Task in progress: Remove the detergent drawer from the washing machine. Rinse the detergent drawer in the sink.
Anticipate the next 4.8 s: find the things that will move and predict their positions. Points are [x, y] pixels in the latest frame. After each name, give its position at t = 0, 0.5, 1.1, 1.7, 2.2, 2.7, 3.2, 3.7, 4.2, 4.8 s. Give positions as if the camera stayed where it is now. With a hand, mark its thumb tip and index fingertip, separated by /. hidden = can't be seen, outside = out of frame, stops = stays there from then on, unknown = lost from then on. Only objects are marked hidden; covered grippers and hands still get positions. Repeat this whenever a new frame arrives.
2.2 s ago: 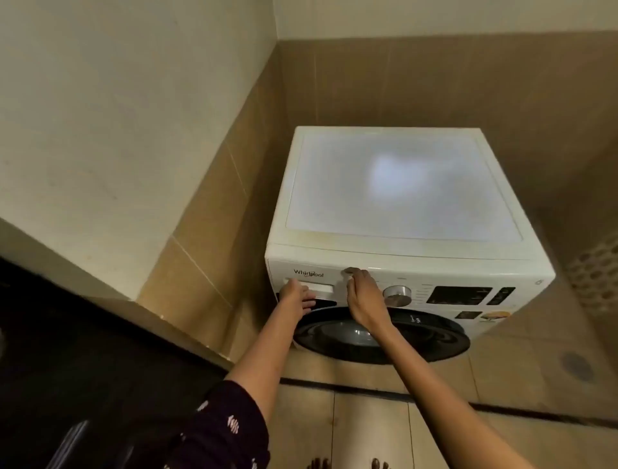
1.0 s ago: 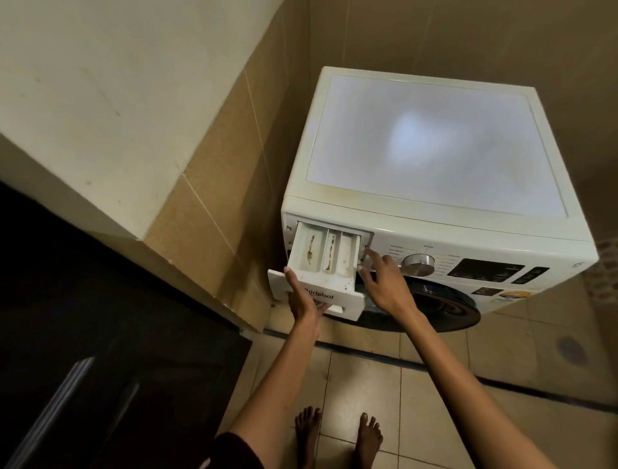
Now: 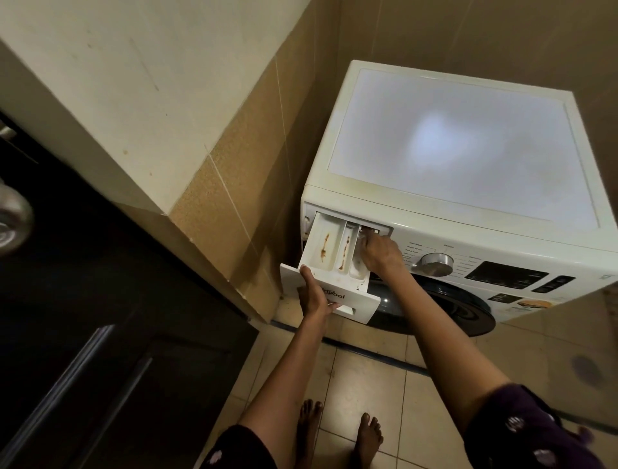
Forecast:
white detergent drawer: [338, 254] [336, 259] [306, 285] [349, 224] [536, 232] outside hidden outside outside outside
left hand: [307, 266]/[313, 277] [302, 276]/[309, 286] [254, 295]/[264, 303] [277, 194]/[311, 224] [491, 135]/[463, 174] outside unknown
right hand: [365, 235]/[362, 233] [366, 251]/[366, 232] [343, 276]/[345, 265] [446, 202]/[441, 205] outside outside unknown

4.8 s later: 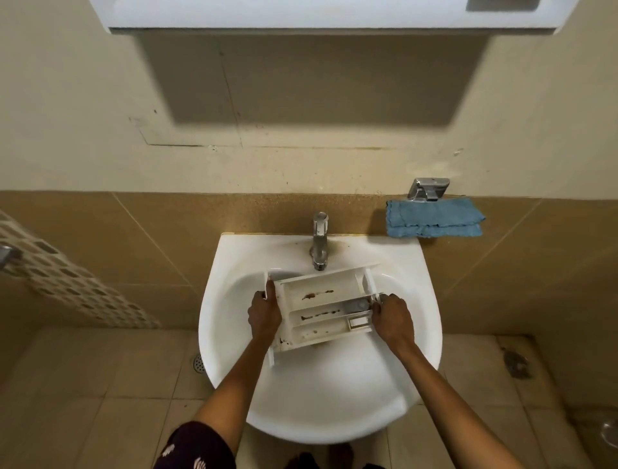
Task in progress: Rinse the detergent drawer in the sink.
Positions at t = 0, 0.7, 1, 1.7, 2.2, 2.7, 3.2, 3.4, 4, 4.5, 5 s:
white detergent drawer: [322, 308] [323, 309] [327, 308] [330, 310] [330, 309] [330, 309] [328, 310] [325, 310] [335, 313] [337, 313] [340, 314]
left hand: [269, 279]/[274, 299] [269, 278]/[274, 294] [269, 278]/[273, 292] [271, 282]/[277, 300] [271, 281]/[279, 302] [272, 281]/[279, 303] [273, 280]/[282, 303] [273, 279]/[282, 302] [282, 281]/[285, 301] [288, 283]/[289, 295] [278, 287]/[288, 292]
right hand: [379, 303]/[380, 305] [314, 232]/[322, 238] [331, 237]/[334, 228] [329, 238]/[332, 231] [327, 238]/[332, 229] [324, 241]/[329, 231] [332, 276]/[323, 272] [315, 276]/[307, 275] [332, 309]/[330, 308] [339, 300]/[344, 306] [321, 306]/[322, 311]

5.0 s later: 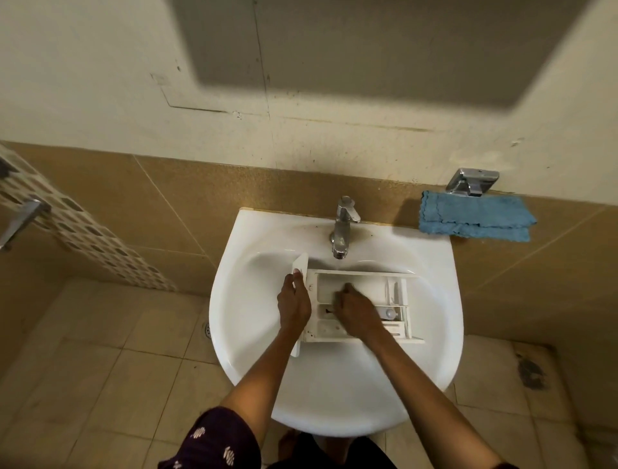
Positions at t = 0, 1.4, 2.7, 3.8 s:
left hand: [294, 270]/[303, 276] [291, 279]/[303, 288] [291, 279]/[302, 290] [289, 280]/[302, 283]
right hand: [336, 295]/[336, 300] [320, 284]/[315, 282] [351, 265]/[338, 260] [308, 335]/[317, 308]

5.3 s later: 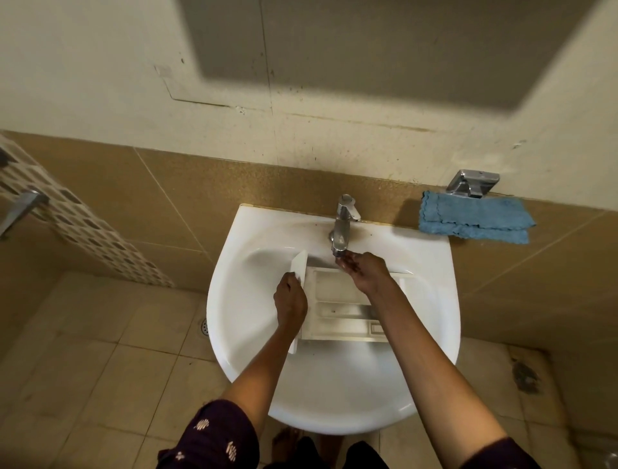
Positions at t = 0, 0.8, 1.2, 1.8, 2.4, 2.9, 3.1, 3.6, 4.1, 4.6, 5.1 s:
right hand: [350, 265]/[340, 258] [324, 324]/[318, 314] [329, 328]/[318, 312] [365, 320]/[358, 316] [342, 262]/[333, 251] [354, 263]/[350, 253] [355, 269]/[356, 256] [342, 312]/[342, 309] [324, 335]/[320, 328] [333, 340]/[330, 329] [361, 337]/[359, 332]

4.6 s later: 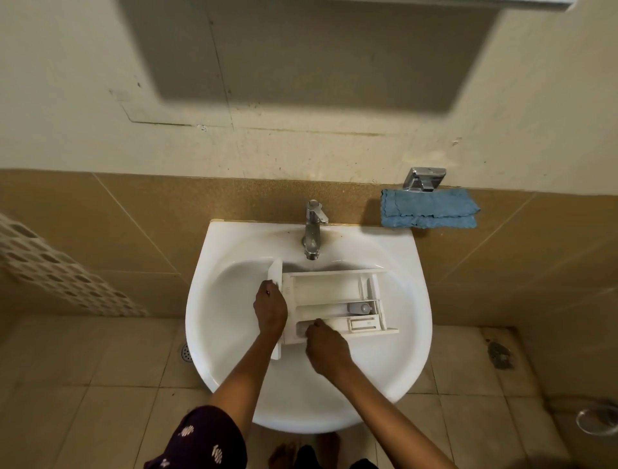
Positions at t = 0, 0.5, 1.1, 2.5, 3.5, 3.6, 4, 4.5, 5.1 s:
white detergent drawer: [330, 306] [329, 306] [325, 308] [329, 306] [325, 311] [323, 313] [321, 313] stops
left hand: [266, 285]/[280, 292] [267, 285]/[279, 293] [267, 284]/[280, 292] [267, 285]/[280, 291] [266, 290]/[278, 296] [263, 290]/[273, 296] [261, 290]/[272, 296] [263, 287]/[275, 295] [264, 273]/[261, 284]
right hand: [316, 340]/[312, 331] [342, 334]/[340, 329] [328, 262]/[316, 256] [336, 298]/[335, 294] [323, 255]/[312, 250] [315, 259]/[307, 253] [313, 269]/[310, 261] [318, 299]/[314, 303] [326, 267]/[314, 263]

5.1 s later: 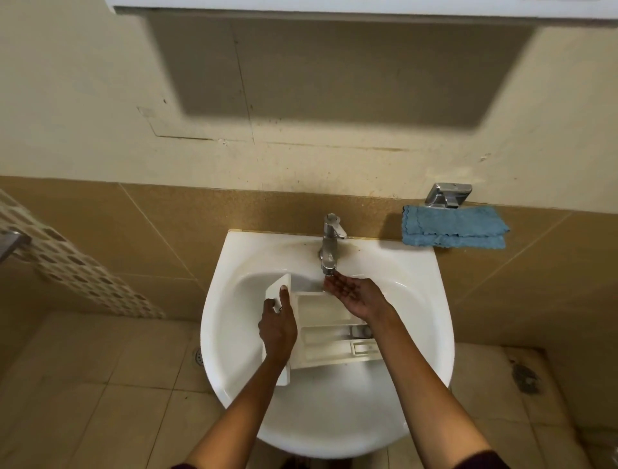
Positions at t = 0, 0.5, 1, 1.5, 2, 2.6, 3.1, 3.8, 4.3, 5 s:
white detergent drawer: [334, 330] [329, 325] [331, 324] [331, 324] [331, 323] [329, 323] [331, 325] [331, 328] [317, 316] [312, 318]
left hand: [280, 288]/[276, 298] [286, 285]/[274, 289] [285, 283]/[276, 290] [285, 282]/[279, 290] [285, 281]/[281, 291] [286, 280]/[278, 289] [286, 280]/[279, 289] [285, 286]/[281, 292] [254, 270]/[270, 280] [271, 271]/[248, 282]
right hand: [343, 283]/[331, 278] [340, 283]/[328, 278] [350, 318]/[345, 320] [347, 301]/[337, 305] [326, 280]/[322, 271] [319, 326]/[317, 336] [309, 357]/[304, 348] [342, 350]/[340, 345] [364, 292]/[347, 291] [331, 282]/[325, 274]

